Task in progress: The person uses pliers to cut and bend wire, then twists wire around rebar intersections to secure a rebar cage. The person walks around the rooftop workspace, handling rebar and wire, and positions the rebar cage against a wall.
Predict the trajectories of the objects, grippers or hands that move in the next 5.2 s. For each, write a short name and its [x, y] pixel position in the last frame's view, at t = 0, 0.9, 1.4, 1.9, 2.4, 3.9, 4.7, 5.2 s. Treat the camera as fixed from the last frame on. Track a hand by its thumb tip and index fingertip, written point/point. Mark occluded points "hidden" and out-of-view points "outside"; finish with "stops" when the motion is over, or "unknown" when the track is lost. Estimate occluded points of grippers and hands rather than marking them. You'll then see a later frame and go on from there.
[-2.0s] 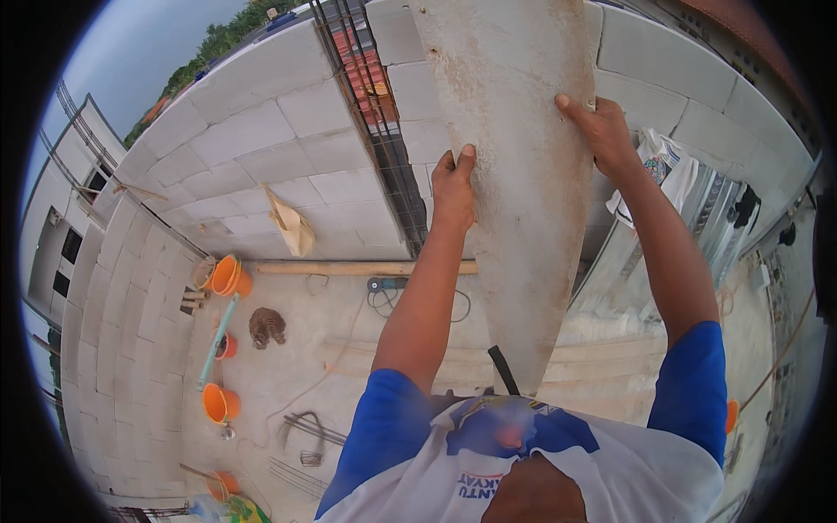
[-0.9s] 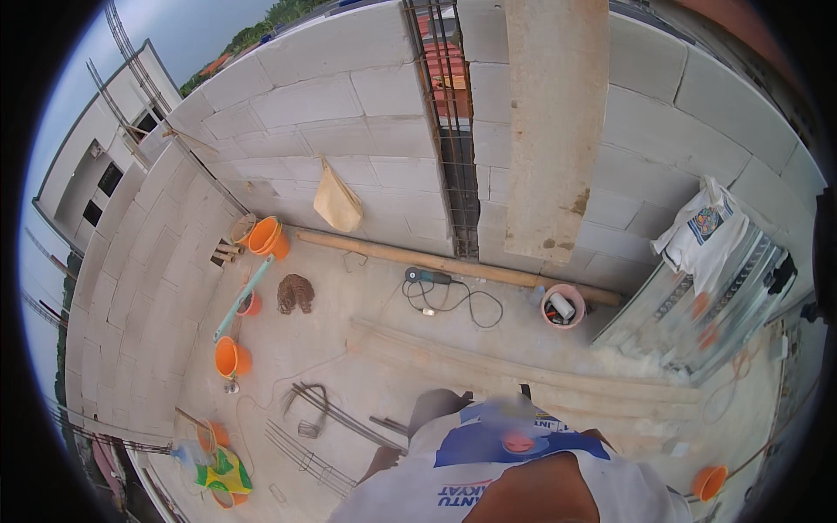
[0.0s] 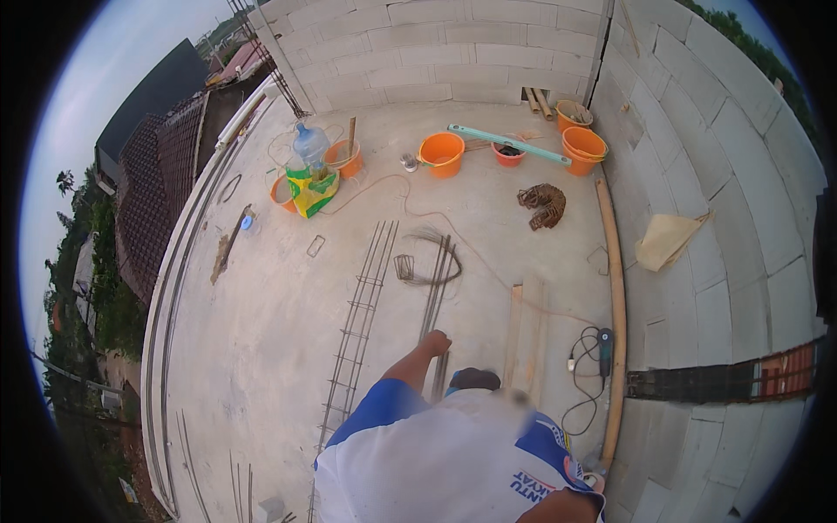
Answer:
left hand: [451, 344]/[442, 347] [448, 336]/[451, 331] [471, 321]/[469, 322] [482, 322]/[481, 321] [469, 325]/[468, 322] [746, 235]/[743, 235] unknown
right hand: [582, 459]/[579, 459] [536, 467]/[531, 470] [527, 451]/[530, 449] [544, 451]/[537, 454] [539, 452]/[532, 456] unknown

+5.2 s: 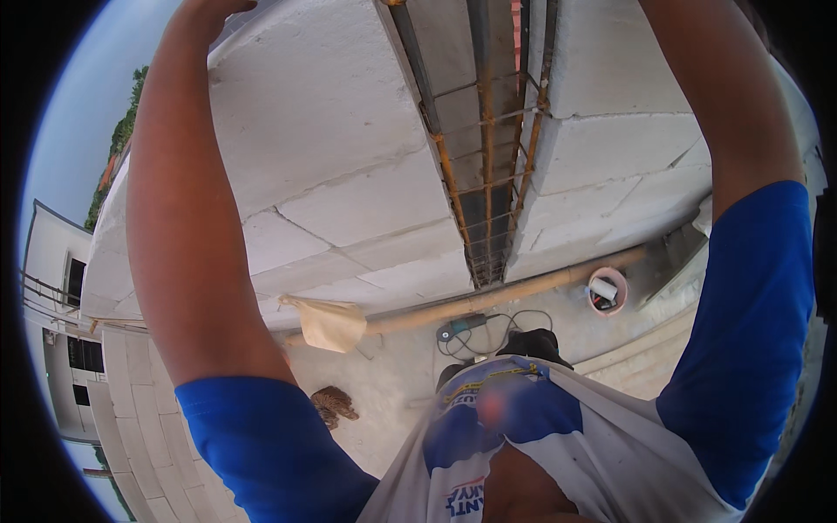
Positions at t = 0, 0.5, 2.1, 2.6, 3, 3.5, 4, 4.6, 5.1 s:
long wooden formwork board: [458, 59] [475, 18] [499, 70] [492, 76] [487, 81] hidden hidden hidden hidden

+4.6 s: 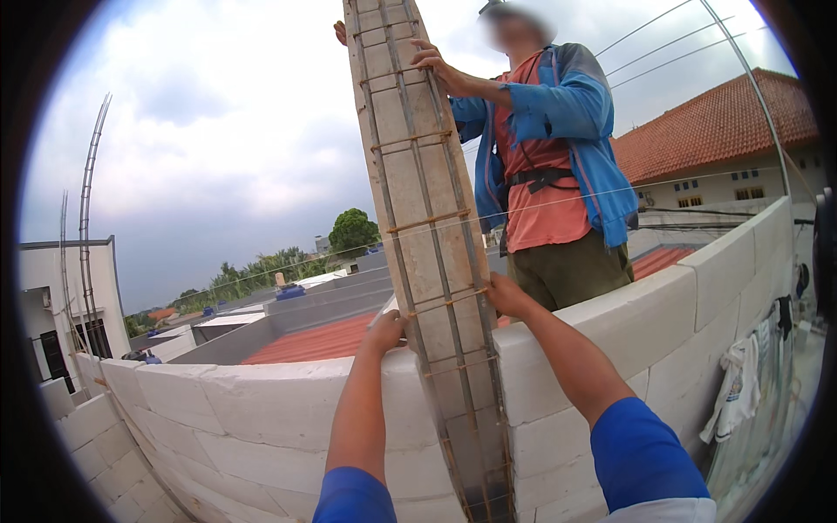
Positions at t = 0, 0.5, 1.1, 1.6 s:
right hand: [480, 280]/[485, 283] [484, 300]/[485, 301] stops

